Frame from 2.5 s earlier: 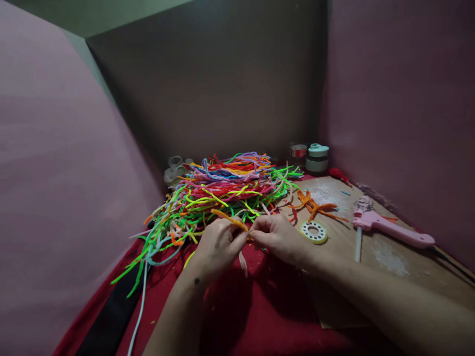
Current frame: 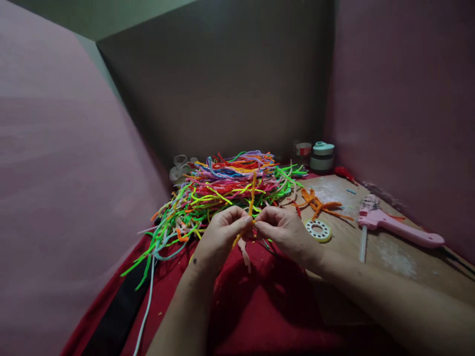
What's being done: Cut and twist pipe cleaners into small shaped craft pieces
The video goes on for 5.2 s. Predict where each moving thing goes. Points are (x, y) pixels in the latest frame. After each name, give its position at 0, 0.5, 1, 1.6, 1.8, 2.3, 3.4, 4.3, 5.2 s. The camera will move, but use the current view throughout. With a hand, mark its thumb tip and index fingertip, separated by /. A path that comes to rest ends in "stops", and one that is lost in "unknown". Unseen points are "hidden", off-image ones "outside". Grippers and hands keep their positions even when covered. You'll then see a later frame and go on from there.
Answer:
yellow-orange pipe cleaner piece: (251, 216) (256, 214) (244, 209) (244, 211) (245, 212) (244, 213) (255, 226) (251, 230) (253, 226)
left hand: (254, 218)/(250, 225) (254, 220)/(257, 224) (240, 211)/(241, 219) (239, 212)/(241, 220) (240, 212)/(241, 219) (240, 214)/(240, 221) (252, 222)/(254, 227) (249, 216)/(248, 222) (252, 217)/(248, 223)
right hand: (255, 226)/(257, 230) (254, 223)/(258, 228) (257, 214)/(252, 229) (255, 222)/(252, 231) (256, 219)/(255, 232) (256, 221)/(255, 233) (254, 229)/(257, 236) (250, 229)/(251, 239) (248, 232)/(252, 244)

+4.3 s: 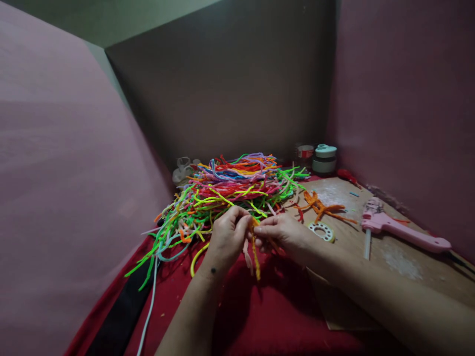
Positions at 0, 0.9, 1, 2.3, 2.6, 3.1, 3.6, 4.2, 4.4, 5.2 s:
yellow-orange pipe cleaner piece: (254, 231) (256, 227) (256, 227) (260, 237) (265, 219) (264, 224) (262, 226) (264, 223) (263, 223) (267, 218)
left hand: (252, 218)/(251, 224) (255, 219)/(251, 225) (253, 218)/(250, 225) (259, 219)/(258, 220) (266, 225)/(258, 239) (269, 231)/(256, 242) (267, 232)/(255, 241) (274, 230)/(264, 244) (275, 229)/(271, 239) (270, 222)/(267, 235)
right hand: (253, 231)/(254, 240) (251, 234)/(255, 246) (251, 235)/(255, 246) (255, 233)/(262, 241) (260, 218)/(267, 226) (263, 211)/(260, 213) (259, 214)/(258, 220) (261, 213)/(268, 222) (262, 212)/(266, 219) (267, 204)/(264, 211)

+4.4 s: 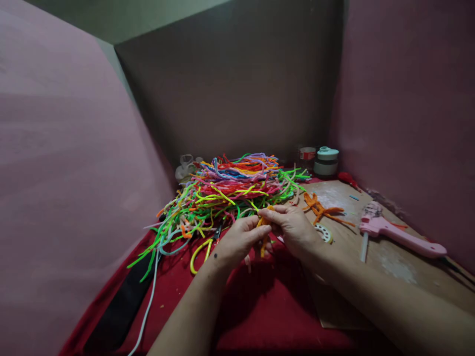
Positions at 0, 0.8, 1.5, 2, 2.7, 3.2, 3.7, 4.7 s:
left hand: (274, 228)/(270, 239) (270, 222)/(266, 234) (266, 221)/(265, 227) (263, 221)/(262, 227) (265, 215)/(265, 223) (258, 215)/(260, 216) (260, 224)/(265, 221) (258, 229)/(257, 236)
right hand: (262, 212)/(265, 219) (267, 204)/(264, 211) (265, 208)/(263, 208) (266, 208)/(263, 208) (264, 207)/(263, 211) (264, 209)/(263, 211) (264, 211)/(264, 212) (261, 224)/(266, 231)

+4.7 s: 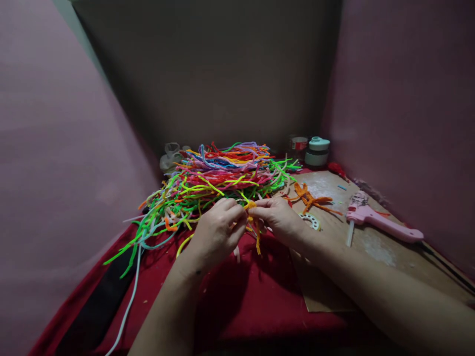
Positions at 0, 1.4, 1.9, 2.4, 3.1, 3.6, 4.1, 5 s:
left hand: (246, 220)/(245, 226) (247, 212)/(240, 206) (252, 216)/(243, 215) (255, 223)/(256, 204) (250, 214)/(252, 217) (250, 213)/(247, 220) (248, 212)/(244, 216) (250, 212)/(246, 213)
right hand: (250, 214)/(254, 221) (248, 209)/(248, 214) (248, 209)/(247, 211) (254, 205)/(255, 200) (253, 199)/(254, 202) (251, 202)/(254, 208) (248, 208)/(250, 208) (253, 218)/(252, 218)

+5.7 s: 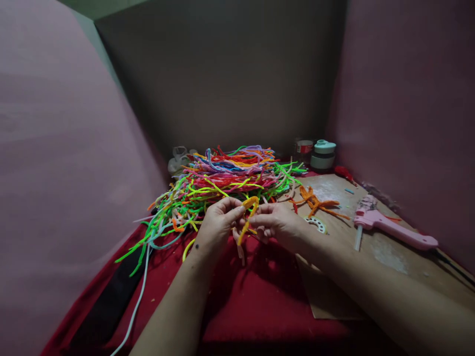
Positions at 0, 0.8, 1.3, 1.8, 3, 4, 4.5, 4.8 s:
yellow-orange pipe cleaner piece: (251, 210) (248, 207) (250, 204) (255, 201) (258, 201) (252, 217) (258, 210) (258, 208)
left hand: (248, 208)/(243, 210) (248, 206)/(242, 209) (247, 208)/(244, 209) (254, 211)/(251, 212) (253, 212)/(253, 217) (241, 217)/(238, 220) (257, 219)/(261, 215) (257, 218)/(260, 223)
right hand: (249, 222)/(252, 222) (243, 226)/(247, 226) (249, 218)/(254, 215) (258, 205)/(263, 204) (256, 207)/(257, 206) (250, 213)/(253, 219) (251, 211)/(256, 216) (254, 206)/(258, 213)

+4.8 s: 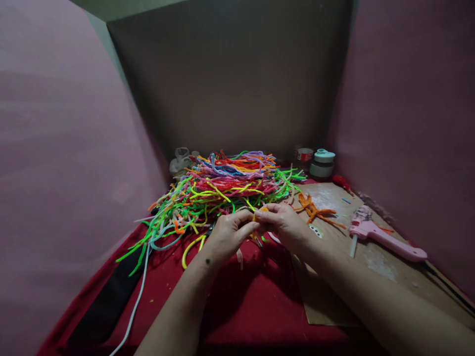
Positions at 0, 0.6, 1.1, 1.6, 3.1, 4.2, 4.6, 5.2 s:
yellow-orange pipe cleaner piece: (259, 215) (255, 212) (252, 220) (248, 224) (256, 209) (245, 212) (242, 209) (237, 209)
left hand: (258, 225)/(261, 229) (259, 222)/(258, 230) (248, 215)/(250, 213) (250, 214)/(250, 215) (258, 226)/(255, 231) (253, 218)/(251, 221) (249, 212)/(247, 217) (242, 208)/(240, 212)
right hand: (256, 212)/(259, 219) (259, 207)/(256, 213) (248, 223)/(247, 232) (247, 226)/(253, 238) (253, 217)/(259, 223) (251, 222)/(252, 229) (249, 222)/(252, 233) (247, 228)/(253, 237)

